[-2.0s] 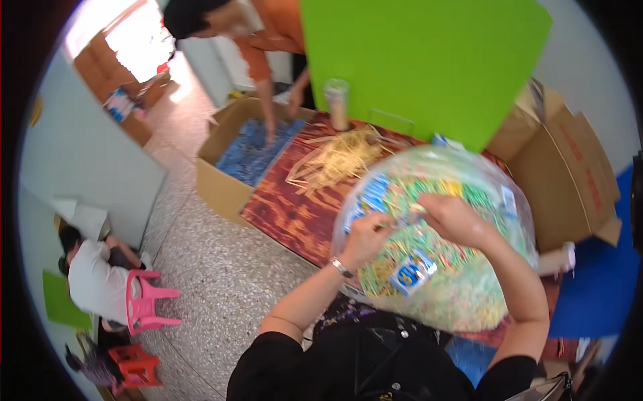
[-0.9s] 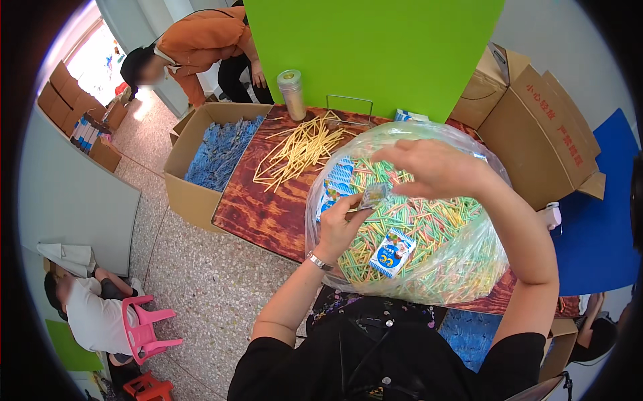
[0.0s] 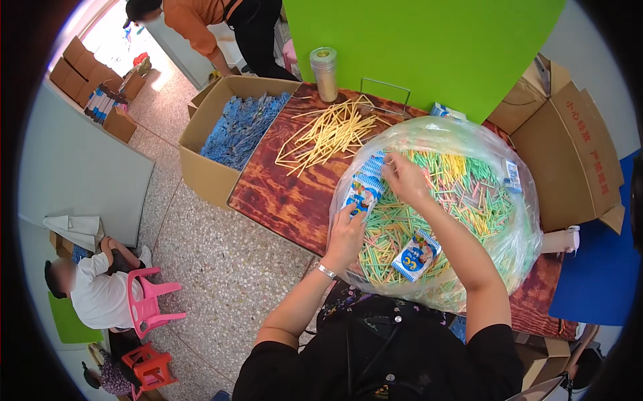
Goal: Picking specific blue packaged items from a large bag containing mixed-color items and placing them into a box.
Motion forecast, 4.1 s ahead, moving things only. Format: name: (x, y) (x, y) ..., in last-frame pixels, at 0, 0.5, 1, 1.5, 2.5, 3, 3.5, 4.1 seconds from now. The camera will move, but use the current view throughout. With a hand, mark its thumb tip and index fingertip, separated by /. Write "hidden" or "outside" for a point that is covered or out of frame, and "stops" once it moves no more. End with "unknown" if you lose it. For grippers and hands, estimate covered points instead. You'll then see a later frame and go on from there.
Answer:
stack of blue candy packets: (367, 183) (369, 185) (359, 200) (362, 205) (379, 190) (375, 194) (429, 186) (527, 343)
left hand: (362, 226)/(363, 213) (363, 215)/(360, 204) (358, 219)/(341, 185) (358, 225)/(347, 184) (377, 216)/(360, 170) (377, 212)/(363, 169) (409, 200)/(410, 153) (505, 310)/(546, 304)
right hand: (383, 169)/(386, 162) (378, 150)/(387, 149) (376, 188)/(372, 187) (370, 230)/(365, 177) (384, 212)/(385, 163) (380, 209)/(379, 172) (412, 204)/(429, 153) (504, 328)/(530, 325)

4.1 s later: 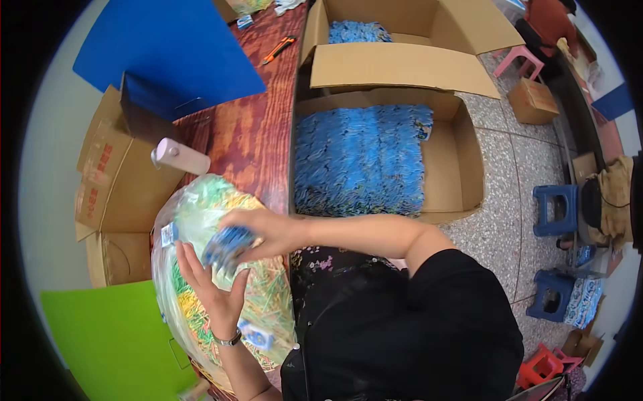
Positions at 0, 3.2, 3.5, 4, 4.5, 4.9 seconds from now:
blue candy packet: (255, 335) (255, 335) (255, 335) (255, 335) (248, 333) (236, 346)
left hand: (233, 269)/(188, 244) (210, 347)/(198, 347) (211, 351)/(201, 352) (261, 339)/(251, 339) (265, 330)/(243, 338) (254, 335)/(246, 335)
right hand: (246, 262)/(224, 228) (446, 142)/(447, 136) (359, 156)/(353, 157) (234, 324)/(228, 320) (249, 312)/(245, 307) (233, 331)/(227, 333)

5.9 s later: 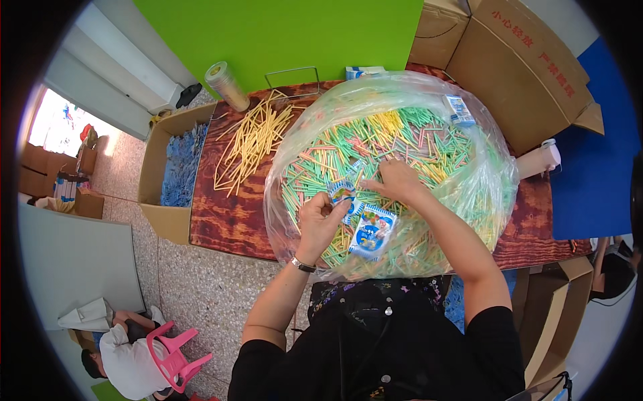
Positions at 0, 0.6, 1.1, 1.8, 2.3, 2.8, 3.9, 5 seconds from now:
blue candy packet: (344, 198) (346, 196) (342, 196) (356, 177) (372, 164) (327, 172) (346, 177) (340, 183)
bunch of colored candy sticks: hidden hidden hidden (392, 158) (380, 154) (366, 149) (365, 168) hidden
left hand: (348, 203)/(332, 213) (348, 203)/(341, 207) (347, 200)/(332, 212) (356, 180)/(357, 170) (371, 164)/(376, 156) (327, 173)/(328, 159) (346, 191)/(332, 190) (343, 198)/(331, 187)
right hand: (364, 184)/(386, 175) (370, 182)/(383, 169) (374, 182)/(382, 176) (396, 156)/(391, 160) (388, 176)/(385, 169) (368, 149)/(365, 153) (375, 180)/(377, 167) (389, 162)/(381, 156)

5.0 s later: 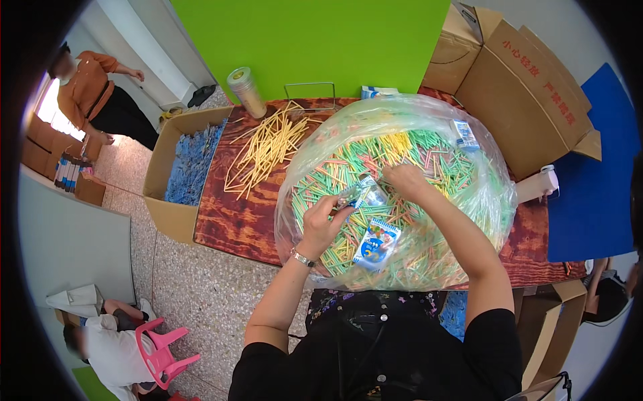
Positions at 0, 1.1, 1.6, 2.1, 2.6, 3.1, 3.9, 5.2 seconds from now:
blue candy packet: (351, 195) (357, 198) (329, 179) stops
blue candy packet: (376, 246) (376, 246) (376, 246) (377, 242) (376, 230) (384, 236) (377, 231) (379, 196)
left hand: (352, 210)/(342, 199) (356, 213)/(352, 196) (327, 187)/(318, 177) (318, 183)/(312, 182) (351, 211)/(345, 193) (383, 248)/(380, 243) (367, 228)/(361, 229) (372, 207)/(366, 211)
right hand: (396, 180)/(389, 174) (369, 201)/(364, 190) (339, 171)/(332, 162) (383, 236)/(394, 225) (391, 214)/(387, 210) (395, 244)/(395, 232) (398, 192)/(403, 175) (416, 170)/(417, 170)

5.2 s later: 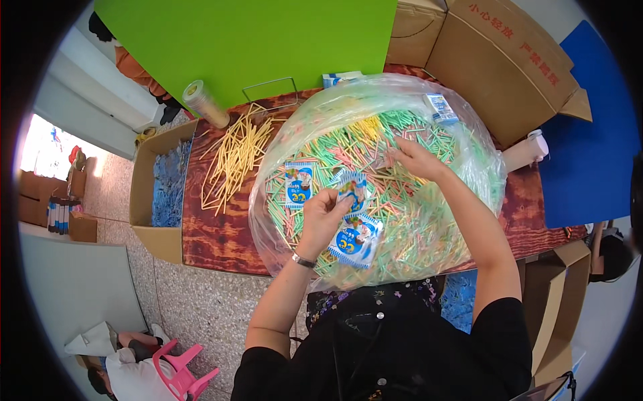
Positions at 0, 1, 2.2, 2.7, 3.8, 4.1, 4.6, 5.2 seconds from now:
blue candy packet: (351, 191) (330, 166) (333, 189) (332, 199) (332, 194) (302, 185) stops
bunch of colored candy sticks: (393, 152) hidden (398, 144) (350, 183) hidden hidden hidden hidden
left hand: (347, 201)/(342, 207) (331, 174)/(327, 181) (343, 202)/(326, 209) (332, 203)/(321, 199) (335, 210)/(323, 205) (297, 214)/(287, 198) (312, 214)/(308, 200) (349, 232)/(343, 227)
right hand: (390, 153)/(391, 153) (389, 157)/(390, 154) (391, 136)/(396, 144) (356, 195)/(363, 179) (343, 193)/(336, 185) (308, 188)/(307, 177) (362, 222)/(369, 212) (363, 221)/(363, 212)

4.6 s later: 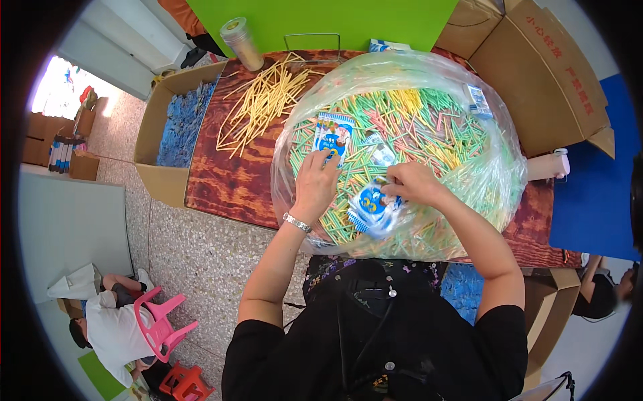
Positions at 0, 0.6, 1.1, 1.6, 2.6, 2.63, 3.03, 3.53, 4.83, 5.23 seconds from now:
blue candy packet: (377, 204) (388, 197) (381, 193) (379, 192) (377, 195) (378, 195) (377, 197) (374, 194) (389, 181) (379, 165)
bunch of colored candy sticks: hidden hidden hidden hidden (424, 136) (423, 136) hidden hidden (428, 134) (398, 158)
left hand: (338, 173)/(337, 157) (374, 199)/(368, 192) (373, 192)/(360, 192) (371, 189)/(357, 193) (369, 189)/(358, 190) (369, 189)/(359, 190) (370, 189)/(360, 189) (369, 189)/(357, 190) (386, 184)/(378, 181) (376, 173)/(364, 169)
right hand: (386, 193)/(395, 185) (392, 190)/(394, 181) (416, 151)/(415, 139) (406, 172)/(413, 162) (423, 136)/(427, 141) (423, 135)/(426, 140) (425, 145)/(428, 142) (420, 161)/(420, 156) (426, 132)/(418, 138) (409, 170)/(417, 161)

